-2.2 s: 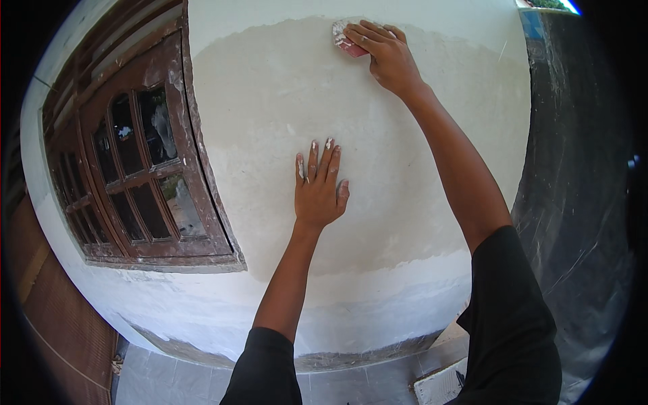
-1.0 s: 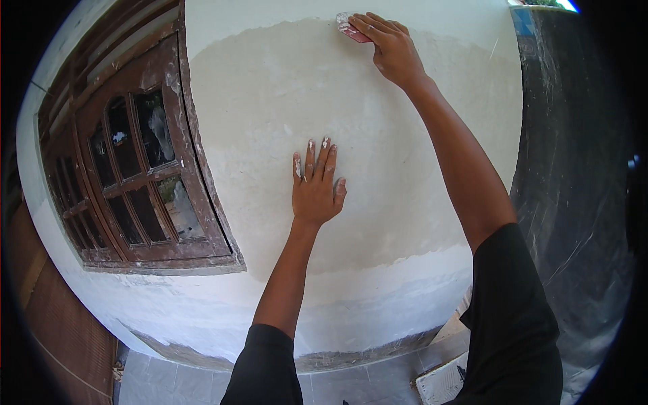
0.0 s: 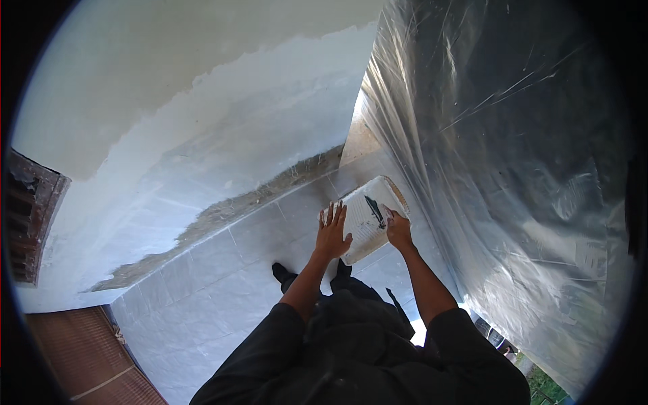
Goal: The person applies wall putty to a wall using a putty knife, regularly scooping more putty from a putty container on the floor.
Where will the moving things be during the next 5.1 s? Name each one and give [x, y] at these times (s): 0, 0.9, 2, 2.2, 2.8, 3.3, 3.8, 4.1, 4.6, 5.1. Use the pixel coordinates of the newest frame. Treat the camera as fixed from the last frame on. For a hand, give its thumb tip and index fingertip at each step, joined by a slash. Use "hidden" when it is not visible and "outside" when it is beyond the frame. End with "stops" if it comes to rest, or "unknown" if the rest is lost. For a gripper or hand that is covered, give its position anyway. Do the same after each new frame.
red putty scraper: [389, 213] [390, 213] [381, 222] [379, 225] [372, 216] [329, 133] outside hidden hidden hidden
left hand: [349, 235]/[343, 205] [355, 251]/[355, 225] [357, 251]/[355, 225] [355, 249]/[353, 224] [339, 228]/[333, 197] [281, 153]/[263, 112] [118, 67]/[93, 42] [102, 55]/[84, 34] unknown
right hand: [388, 219]/[386, 207] [391, 220]/[389, 212] [381, 236]/[378, 225] [380, 236]/[376, 225] [375, 216]/[371, 209] [336, 134]/[331, 124] outside unknown

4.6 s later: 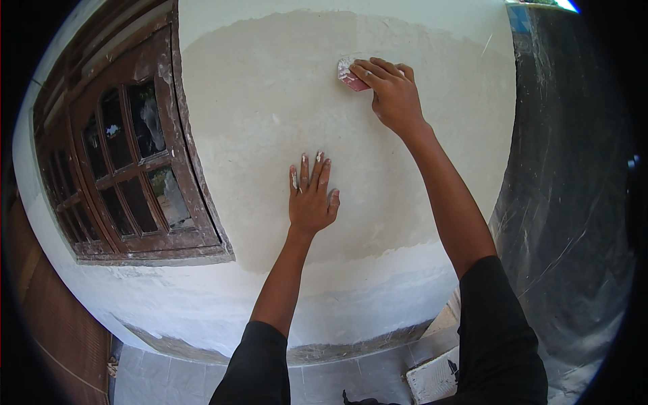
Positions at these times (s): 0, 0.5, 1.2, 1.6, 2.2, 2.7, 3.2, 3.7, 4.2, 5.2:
red putty scraper: [354, 74] [349, 67] [358, 128] [356, 21] [362, 20] [366, 105] [368, 152] [373, 150] [342, 88] [367, 96]
right hand: [379, 89]/[354, 69] [375, 82]/[352, 62] [381, 135]/[359, 116] [382, 41]/[356, 20] [383, 41]/[360, 17] [387, 117]/[365, 96] [387, 156]/[366, 140] [392, 154]/[372, 137] [366, 104]/[343, 85] [390, 113]/[368, 88]

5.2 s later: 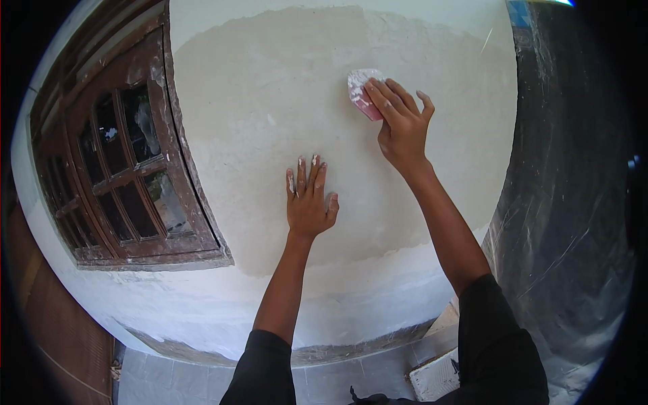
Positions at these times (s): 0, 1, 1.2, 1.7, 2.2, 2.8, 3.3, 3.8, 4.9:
red putty scraper: [367, 94] [355, 58] [369, 167] [347, 129] [358, 20] [426, 317] [472, 370] [466, 373] [444, 391]
right hand: [391, 111]/[368, 86] [379, 79]/[358, 54] [387, 174]/[366, 157] [369, 143]/[347, 120] [385, 36]/[358, 13] [434, 328]/[428, 317] [473, 372]/[471, 367] [465, 377]/[464, 370] [448, 395]/[446, 390]

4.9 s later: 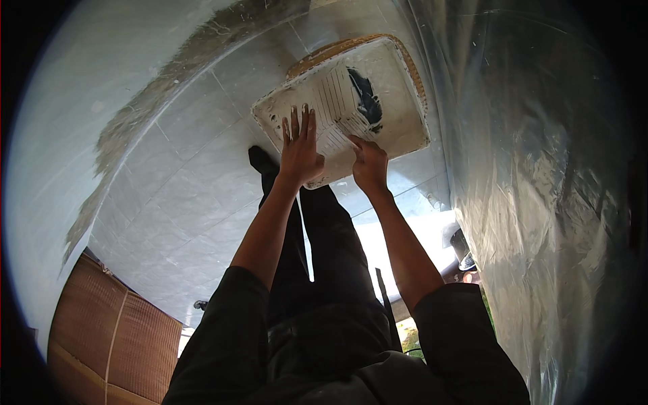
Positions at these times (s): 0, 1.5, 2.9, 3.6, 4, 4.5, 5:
red putty scraper: [347, 136] [366, 123] [343, 138] [338, 127] [370, 91] [353, 106] [352, 128]
left hand: [314, 154]/[312, 109] [316, 156]/[307, 114] [306, 159]/[295, 117] [306, 161]/[293, 120] [302, 157]/[288, 115] [302, 165]/[286, 123] [278, 161]/[241, 108]
right hand: [356, 148]/[351, 134] [362, 144]/[361, 124] [352, 150]/[347, 134] [348, 139]/[340, 128] [377, 103]/[372, 87] [362, 120]/[354, 105] [348, 134]/[346, 114]

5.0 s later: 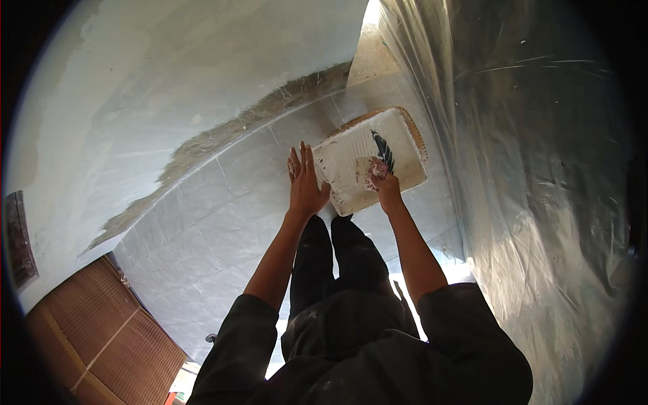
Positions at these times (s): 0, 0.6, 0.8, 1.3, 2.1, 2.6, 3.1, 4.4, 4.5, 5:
red putty scraper: [372, 172] [299, 25] outside hidden hidden hidden hidden hidden hidden hidden
left hand: [323, 184]/[306, 145] [209, 89]/[153, 42] unknown
right hand: [369, 175]/[368, 163] [304, 27]/[298, 12] outside unknown

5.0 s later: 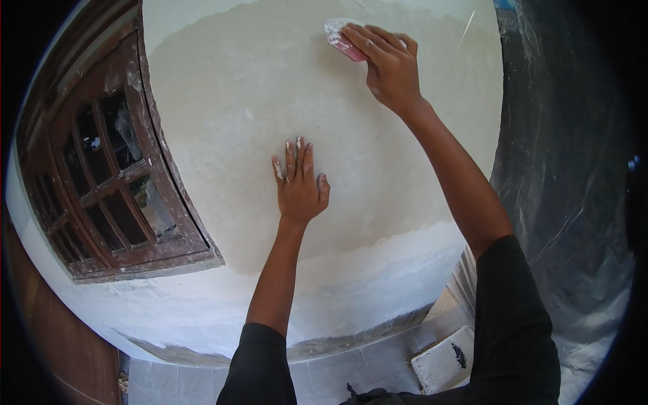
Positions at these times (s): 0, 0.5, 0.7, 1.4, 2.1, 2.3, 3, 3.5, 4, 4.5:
red putty scraper: [345, 38] [381, 209] [420, 304] [473, 354] [466, 355] [465, 354] [457, 363] [459, 363] [453, 370] [456, 374]
left hand: [320, 176]/[306, 147] [324, 189]/[308, 155] [365, 265]/[347, 239] [443, 380]/[439, 361] [439, 386]/[438, 369] [437, 386]/[436, 370] unknown
right hand: [373, 54]/[345, 30] [399, 218]/[381, 204] [424, 310]/[417, 303] [470, 358]/[469, 353] [467, 358]/[466, 352] [466, 360]/[465, 353] [459, 368]/[457, 361] [462, 370]/[460, 361] [457, 380]/[454, 371] [457, 374]/[454, 372]

